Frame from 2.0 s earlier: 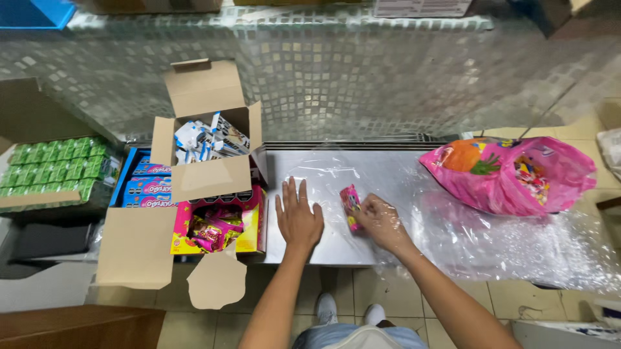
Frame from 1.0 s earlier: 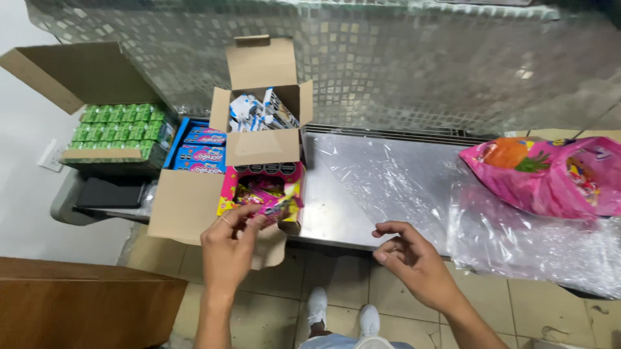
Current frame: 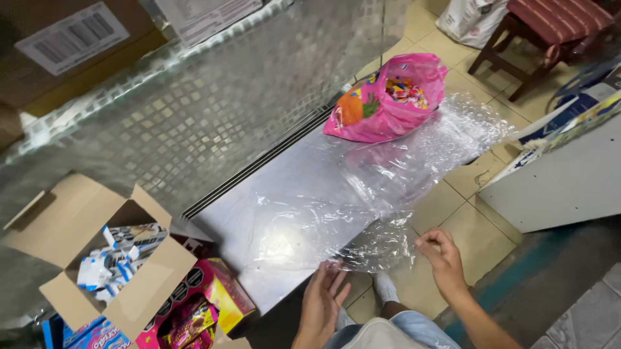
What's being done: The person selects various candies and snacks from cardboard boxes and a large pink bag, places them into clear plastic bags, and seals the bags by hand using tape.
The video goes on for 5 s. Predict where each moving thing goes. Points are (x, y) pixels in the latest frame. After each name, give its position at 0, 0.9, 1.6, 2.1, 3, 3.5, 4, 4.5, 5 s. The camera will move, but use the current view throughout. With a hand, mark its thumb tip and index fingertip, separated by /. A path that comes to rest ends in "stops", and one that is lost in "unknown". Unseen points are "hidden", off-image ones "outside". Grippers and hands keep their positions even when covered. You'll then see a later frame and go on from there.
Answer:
empty clear plastic bag: (330, 236) (420, 156) (390, 172) (388, 175) hidden hidden hidden hidden hidden
large pink candy bag: (388, 100) (388, 100) (383, 86) (386, 100) stops
clear bag of assorted candies: hidden hidden hidden hidden outside outside outside (409, 211) (347, 240)
long blue wafer packet: hidden hidden hidden hidden hidden hidden hidden (405, 232) (359, 249)
left hand: (323, 265)/(332, 260) (388, 144)/(382, 123) (391, 108)/(395, 104) (390, 192)/(369, 162) outside outside unknown
right hand: (420, 241)/(420, 242) (482, 129)/(486, 93) (411, 184)/(390, 152) (430, 138)/(414, 114) (448, 112)/(436, 112) unknown

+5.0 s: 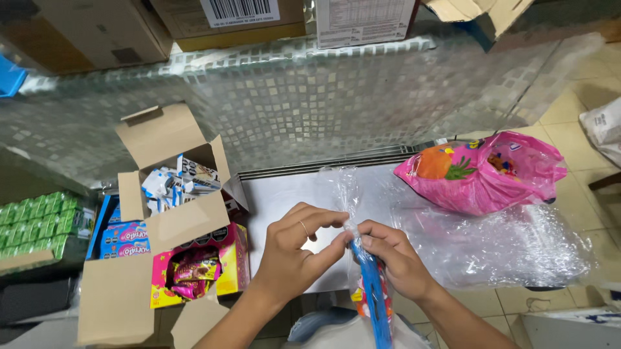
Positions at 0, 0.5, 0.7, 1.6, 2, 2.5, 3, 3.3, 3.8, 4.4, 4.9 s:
clear bag of assorted candies: (369, 281) (351, 272) (339, 261) (323, 240) (322, 253) (315, 254) stops
long blue wafer packet: (375, 296) (361, 284) (358, 280) hidden hidden hidden hidden hidden hidden hidden hidden
left hand: (351, 236)/(349, 219) (328, 216)/(335, 220) (332, 213)/(329, 219) (327, 213)/(324, 208) (323, 221)/(319, 224) (319, 217)/(310, 223) (320, 226)/(316, 227) (317, 220)/(316, 230) (323, 223)/(316, 222) (326, 224)/(314, 224) (320, 222)/(320, 230)
right hand: (362, 238)/(353, 244) (348, 232)/(338, 242) (341, 225)/(337, 223) (336, 224)/(342, 212) (329, 232)/(333, 219) (322, 227)/(325, 219) (322, 231)/(326, 227) (323, 232)/(326, 221) (324, 228)/(331, 228) (325, 227)/(327, 226) (328, 227)/(334, 232)

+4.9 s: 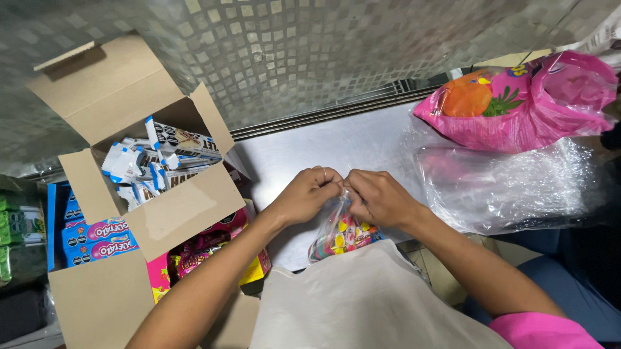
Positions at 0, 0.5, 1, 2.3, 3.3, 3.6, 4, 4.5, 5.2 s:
left hand: (341, 187)/(341, 197) (345, 190)/(341, 199) (349, 188)/(336, 195) (344, 192)/(338, 200) (351, 189)/(346, 185) (348, 186)/(337, 184) (350, 187)/(347, 172) (341, 191)/(338, 182) (348, 185)/(345, 182)
right hand: (350, 192)/(356, 196) (356, 194)/(359, 197) (353, 196)/(358, 192) (349, 200)/(357, 203) (360, 197)/(366, 181) (358, 194)/(355, 186) (359, 195)/(365, 188) (357, 197)/(362, 193) (353, 199)/(358, 185)

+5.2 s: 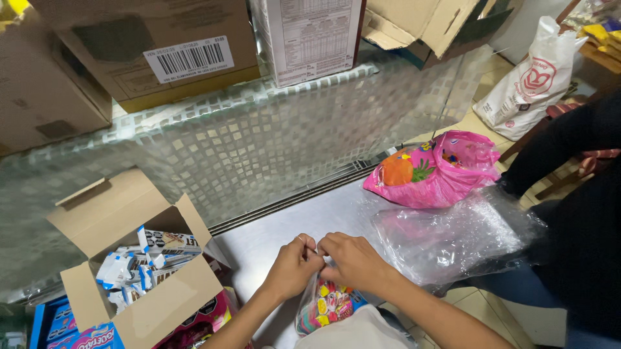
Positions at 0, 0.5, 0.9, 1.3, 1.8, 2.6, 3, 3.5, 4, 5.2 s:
clear bag of assorted candies: (328, 302) (327, 303) (324, 301) (324, 302) (323, 304) (325, 303) (323, 303) (330, 296) (327, 293) (363, 298)
left hand: (318, 258)/(314, 255) (316, 261)/(315, 251) (323, 268)/(312, 260) (320, 256)/(316, 252) (321, 258)/(319, 258) (329, 262)/(319, 252) (324, 260)/(317, 253) (326, 255)/(319, 249) (326, 256)/(318, 252) (335, 268)/(337, 277)
right hand: (325, 270)/(327, 256) (329, 266)/(332, 261) (323, 264)/(324, 257) (326, 259)/(328, 256) (325, 270)/(329, 261) (335, 263)/(342, 261) (325, 263)/(326, 258) (328, 251)/(329, 255) (327, 257)/(327, 254) (346, 259)/(343, 258)

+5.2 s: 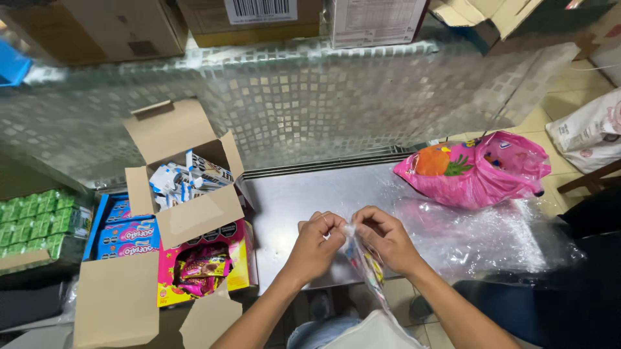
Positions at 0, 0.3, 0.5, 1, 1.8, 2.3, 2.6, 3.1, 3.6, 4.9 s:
clear bag of assorted candies: (365, 262) (333, 240) (347, 246) (327, 268) (317, 270) (315, 244) (322, 233) (334, 208) (312, 181) (317, 215)
long blue wafer packet: hidden hidden hidden hidden hidden hidden hidden hidden (295, 212) (275, 221)
left hand: (346, 229)/(346, 237) (330, 217)/(331, 226) (331, 209)/(333, 213) (329, 217)/(326, 224) (307, 206)/(315, 216) (302, 199)/(305, 207) (316, 201)/(321, 206) (349, 191)/(338, 171) (275, 125)/(288, 147) (336, 246)/(306, 215)
right hand: (359, 224)/(356, 223) (339, 220)/(338, 220) (345, 213)/(341, 215) (337, 236)/(340, 232) (313, 242)/(319, 232) (318, 219)/(320, 222) (365, 192)/(360, 190) (345, 154)/(349, 148) (350, 131)/(344, 131) (311, 236)/(311, 225)

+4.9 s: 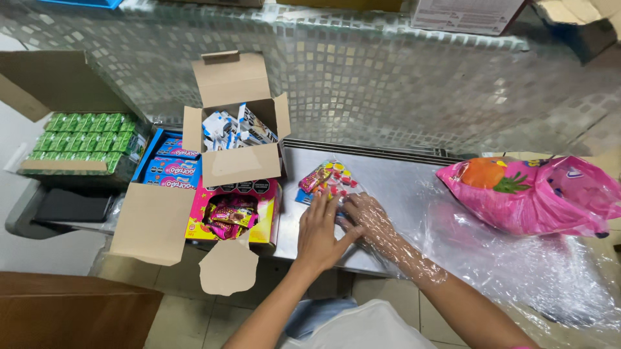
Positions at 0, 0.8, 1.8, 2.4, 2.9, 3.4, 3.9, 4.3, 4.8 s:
long blue wafer packet: (306, 196) hidden (179, 162) hidden hidden hidden hidden hidden hidden
teal and pink swirl lollipop: hidden hidden hidden hidden hidden hidden (342, 178) (377, 206) (456, 247)
left hand: (363, 233)/(339, 196) (350, 239)/(348, 217) (173, 160)/(177, 153) (299, 204)/(297, 201) (322, 217)/(310, 189) (332, 213)/(329, 168) (337, 202)/(325, 162) (332, 202)/(322, 164) (333, 199)/(323, 163)

